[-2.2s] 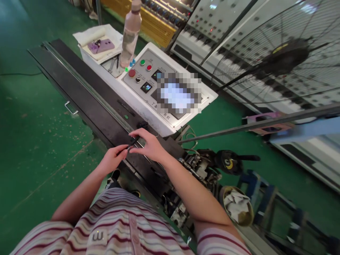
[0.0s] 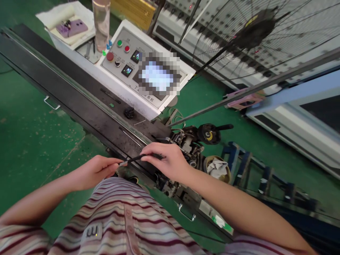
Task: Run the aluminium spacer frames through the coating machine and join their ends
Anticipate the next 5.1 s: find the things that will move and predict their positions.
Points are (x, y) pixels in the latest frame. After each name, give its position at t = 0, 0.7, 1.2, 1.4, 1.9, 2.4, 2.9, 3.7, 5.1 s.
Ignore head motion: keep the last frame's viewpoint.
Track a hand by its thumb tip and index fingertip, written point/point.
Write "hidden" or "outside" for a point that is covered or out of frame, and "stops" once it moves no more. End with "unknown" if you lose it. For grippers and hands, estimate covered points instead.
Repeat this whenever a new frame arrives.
thin metal tool with black end: (130, 161) (125, 146) (102, 134) (103, 124) (136, 136) stops
left hand: (119, 165)/(128, 166) (125, 151)/(125, 148) (110, 136)/(114, 134) (109, 129)/(115, 128) (134, 136)/(136, 134) (256, 240)/(241, 223) outside outside (157, 113)/(150, 113)
right hand: (140, 158)/(142, 158) (131, 131)/(129, 132) (158, 96)/(163, 87) (160, 90)/(162, 83) (233, 188)/(229, 186) outside outside outside unknown

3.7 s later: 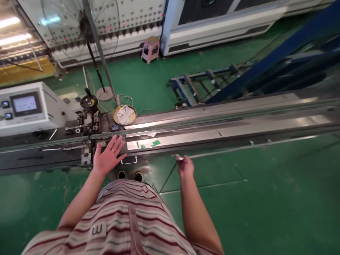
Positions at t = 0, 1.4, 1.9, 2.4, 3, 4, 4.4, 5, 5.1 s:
rectangular aluminium spacer frame: (234, 149) hidden (260, 156) outside (266, 169) (203, 118) (247, 111) (225, 117) (231, 118)
left hand: (99, 142)/(117, 135) (40, 131)/(36, 134) unknown

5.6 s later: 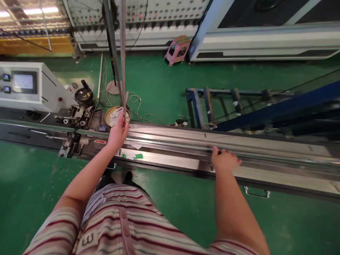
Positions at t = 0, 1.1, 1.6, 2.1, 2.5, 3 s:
rectangular aluminium spacer frame: (223, 152) (102, 134) (87, 129) (39, 126) (17, 126) outside
left hand: (127, 125)/(121, 110) (27, 114)/(18, 105) unknown
right hand: (215, 149)/(220, 153) (118, 134)/(126, 140) (155, 128)/(166, 131) (115, 127)/(113, 129) (80, 126)/(80, 128) (48, 123)/(48, 125)

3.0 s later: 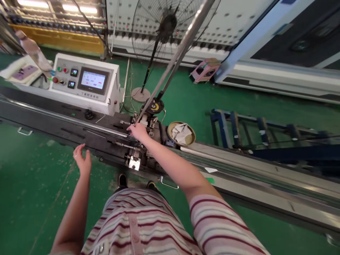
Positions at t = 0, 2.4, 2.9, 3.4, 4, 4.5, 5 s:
rectangular aluminium spacer frame: (69, 118) (310, 194) (267, 176) outside outside outside outside
left hand: (89, 151)/(85, 145) (252, 212)/outside (236, 240)/(237, 239) (305, 225)/outside (284, 186)/(276, 167) (274, 179)/(275, 162) (261, 182)/(261, 168)

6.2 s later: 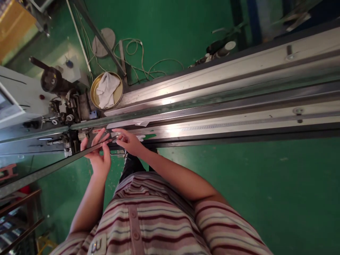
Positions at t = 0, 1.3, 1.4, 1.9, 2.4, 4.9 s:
rectangular aluminium spacer frame: (207, 127) (236, 141) (249, 145) (276, 116) (168, 132) (26, 153)
left hand: (108, 144)/(92, 138) (96, 151)/(72, 142) (89, 153)/(56, 146) (92, 127)/(63, 115) (62, 134)/(40, 126) (45, 175)/(42, 172)
right hand: (117, 142)/(112, 134) (251, 131)/(249, 129) (259, 130)/(256, 129) (287, 100)/(288, 104) unknown

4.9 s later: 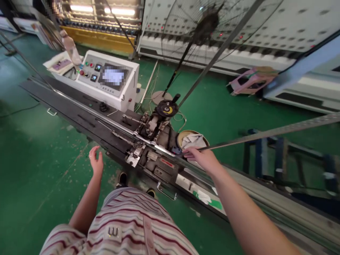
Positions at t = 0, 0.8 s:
rectangular aluminium spacer frame: (109, 121) (77, 111)
left hand: (101, 152)/(99, 148) (93, 134)/(89, 129)
right hand: (186, 149)/(183, 151) (128, 120)/(126, 122)

